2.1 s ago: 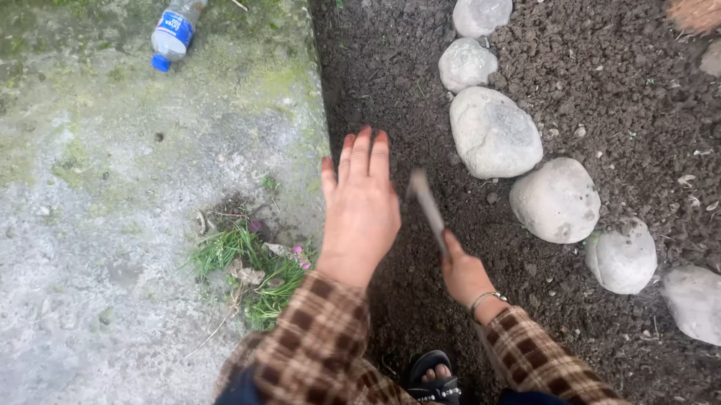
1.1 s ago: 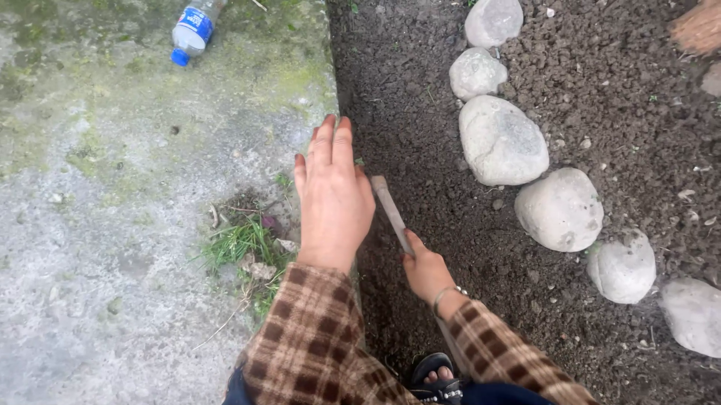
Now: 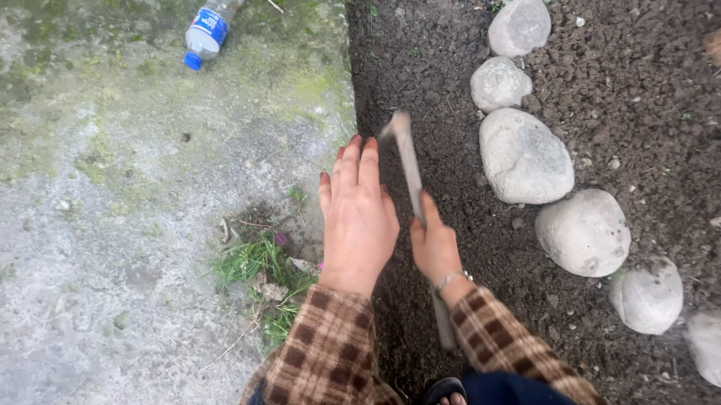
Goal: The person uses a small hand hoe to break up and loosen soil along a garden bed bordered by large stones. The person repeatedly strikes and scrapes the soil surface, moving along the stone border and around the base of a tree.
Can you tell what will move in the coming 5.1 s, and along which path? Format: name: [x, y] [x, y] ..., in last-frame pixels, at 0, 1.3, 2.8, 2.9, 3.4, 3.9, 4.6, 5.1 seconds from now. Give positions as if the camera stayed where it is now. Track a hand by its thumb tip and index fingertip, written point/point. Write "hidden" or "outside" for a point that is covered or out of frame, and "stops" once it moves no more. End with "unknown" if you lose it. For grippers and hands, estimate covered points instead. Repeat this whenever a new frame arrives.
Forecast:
small wooden-handled hand hoe: [416, 196] [468, 211] [531, 253] [535, 242] [510, 247] [491, 237] [481, 256] [462, 266]
left hand: [379, 194]/[370, 140] [410, 211]/[414, 160] [450, 244]/[465, 199] [454, 243]/[468, 197] [450, 241]/[465, 194] [458, 245]/[460, 184] [444, 240]/[433, 172] [453, 243]/[444, 175]
right hand: [410, 223]/[419, 191] [460, 234]/[467, 211] [531, 293]/[540, 259] [531, 284]/[543, 250] [496, 287]/[507, 276] [483, 276]/[497, 270] [479, 287]/[491, 286] [458, 300]/[469, 298]

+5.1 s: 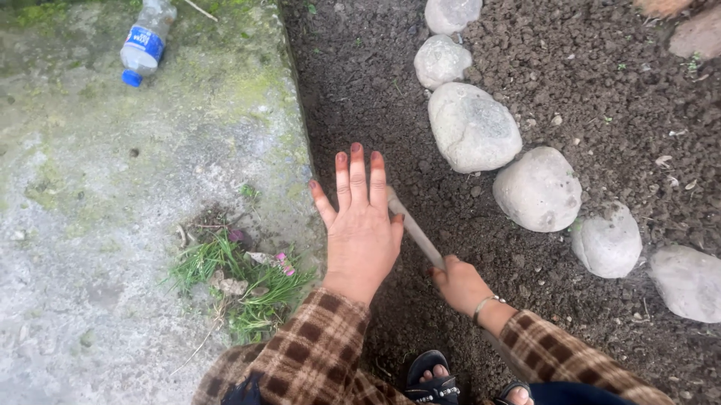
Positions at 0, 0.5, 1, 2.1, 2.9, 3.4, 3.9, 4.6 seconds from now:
small wooden-handled hand hoe: [426, 244] [426, 254] [462, 231] [491, 230] [470, 251] [475, 229] [462, 200] [452, 148]
left hand: [399, 220]/[375, 154] [399, 219]/[373, 152] [411, 224]/[396, 161] [318, 152]/[260, 90] [424, 243]/[431, 187] [397, 217]/[388, 162] [401, 208]/[391, 153] [407, 207]/[398, 155]
right hand: [424, 277]/[438, 274] [426, 287]/[439, 281] [463, 265]/[480, 265] [494, 257]/[506, 264] [469, 280]/[482, 280] [469, 259]/[483, 262] [458, 232]/[471, 235] [452, 178]/[465, 174]

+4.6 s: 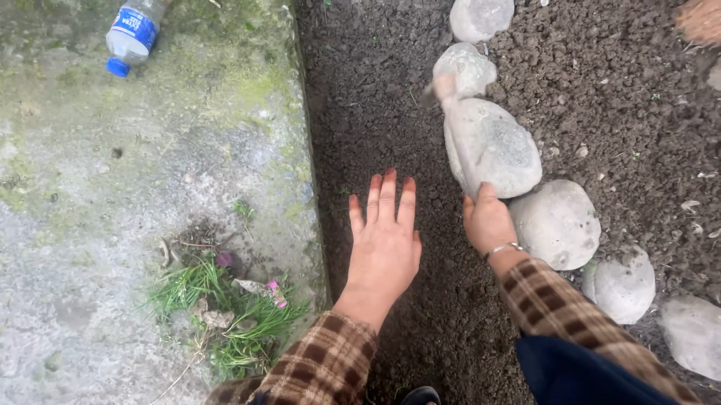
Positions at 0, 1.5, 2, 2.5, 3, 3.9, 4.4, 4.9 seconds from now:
small wooden-handled hand hoe: [465, 169] [420, 157] [393, 152] [384, 132] [375, 134] [380, 175] [447, 240] [443, 268]
left hand: [414, 237]/[409, 180] [404, 231]/[398, 176] [402, 225]/[389, 172] [399, 224]/[386, 167] [399, 227]/[391, 173] [418, 229]/[415, 170] [416, 235]/[418, 176] [416, 241]/[420, 185]
right hand: [463, 201]/[477, 197] [410, 173]/[422, 180] [385, 180]/[394, 184] [379, 145]/[390, 161] [367, 144]/[382, 161] [421, 222]/[432, 216] [445, 279]/[456, 271] [445, 293]/[451, 267]

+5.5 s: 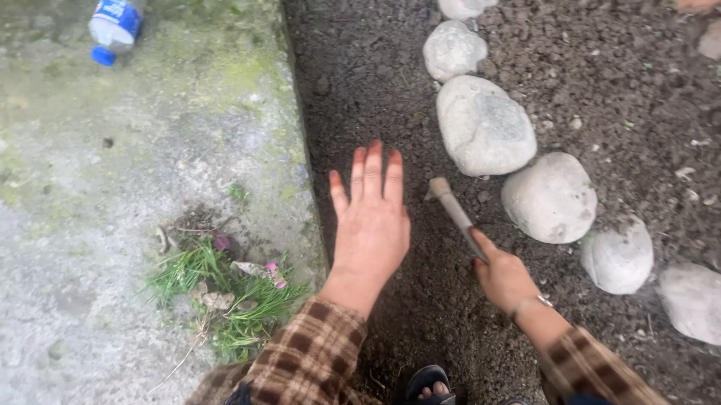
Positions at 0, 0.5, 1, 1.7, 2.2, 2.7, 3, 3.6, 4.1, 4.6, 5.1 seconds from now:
small wooden-handled hand hoe: [471, 234] [514, 230] [537, 247] [476, 267] [461, 254] [447, 241] [423, 207] [406, 224] [410, 224] [410, 211] [405, 203]
left hand: [400, 211]/[395, 152] [425, 231]/[430, 173] [428, 233]/[433, 176] [421, 230]/[425, 173] [411, 225]/[412, 168] [412, 224]/[410, 165] [413, 223]/[410, 164] [343, 181]/[326, 138] [341, 201]/[343, 188] [335, 206]/[328, 197] [342, 199]/[344, 200]
right hand: [474, 269]/[466, 232] [517, 267]/[516, 231] [531, 278]/[537, 240] [484, 302]/[476, 266] [470, 284]/[462, 250] [457, 267]/[450, 237] [430, 243]/[427, 205] [408, 250]/[400, 215] [405, 247]/[402, 211] [416, 235]/[410, 200] [410, 226]/[406, 194]

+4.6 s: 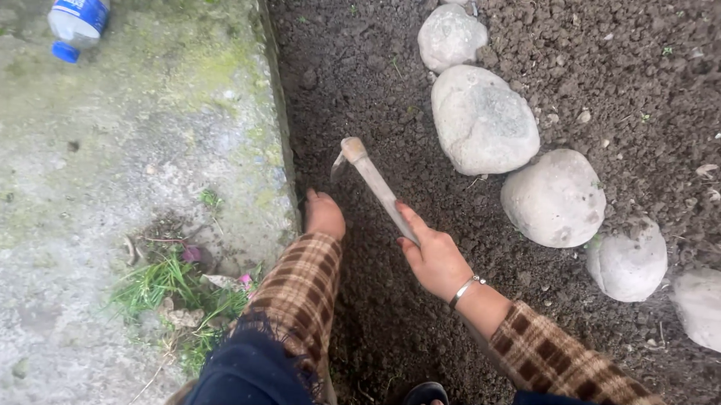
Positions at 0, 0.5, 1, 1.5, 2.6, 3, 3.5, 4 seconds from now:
small wooden-handled hand hoe: [400, 217] [396, 207] [407, 199] [411, 207] [428, 292] [451, 300] [483, 303] [516, 280]
small green weed sprig: hidden hidden hidden [180, 169] [152, 204] stops
left hand: [327, 207]/[320, 197] [332, 200]/[334, 201] [327, 192]/[330, 198] [217, 198]/[202, 198] [370, 259]/[369, 230] [386, 268]/[390, 236] [405, 277]/[408, 246] [426, 268]/[423, 257]
right hand: [406, 242]/[400, 204] [401, 233]/[396, 198] [411, 229]/[412, 194] [407, 237]/[410, 191] [436, 323]/[424, 280] [456, 336]/[446, 294] [489, 347]/[480, 303] [513, 324]/[514, 278]

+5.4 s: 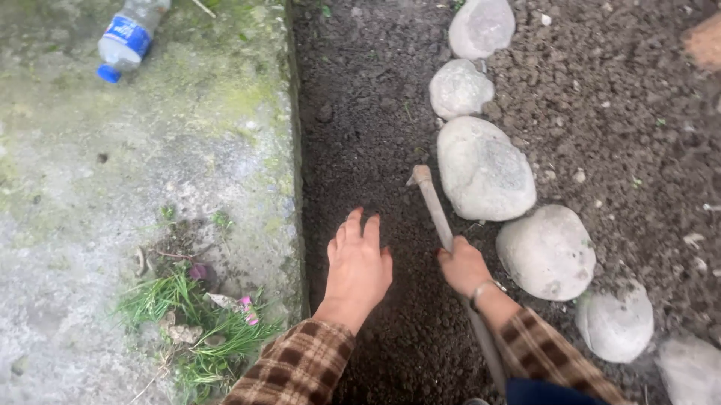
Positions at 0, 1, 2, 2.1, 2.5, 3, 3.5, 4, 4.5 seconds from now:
small wooden-handled hand hoe: [446, 236] [418, 192] [381, 141] [380, 128] [368, 118] [375, 121] [413, 147] [437, 155] [438, 160]
left hand: [385, 255]/[374, 218] [384, 253]/[369, 205] [374, 240]/[354, 193] [371, 242]/[352, 194] [372, 243]/[349, 193] [366, 242]/[345, 193] [371, 240]/[352, 189] [373, 237]/[353, 188] [378, 241]/[358, 191]
right hand: [435, 255]/[447, 254] [407, 204]/[421, 207] [369, 152]/[378, 155] [370, 144]/[376, 147] [358, 130]/[365, 138] [369, 135]/[376, 138] [403, 159]/[412, 159] [436, 172]/[438, 181] [441, 181]/[443, 182]

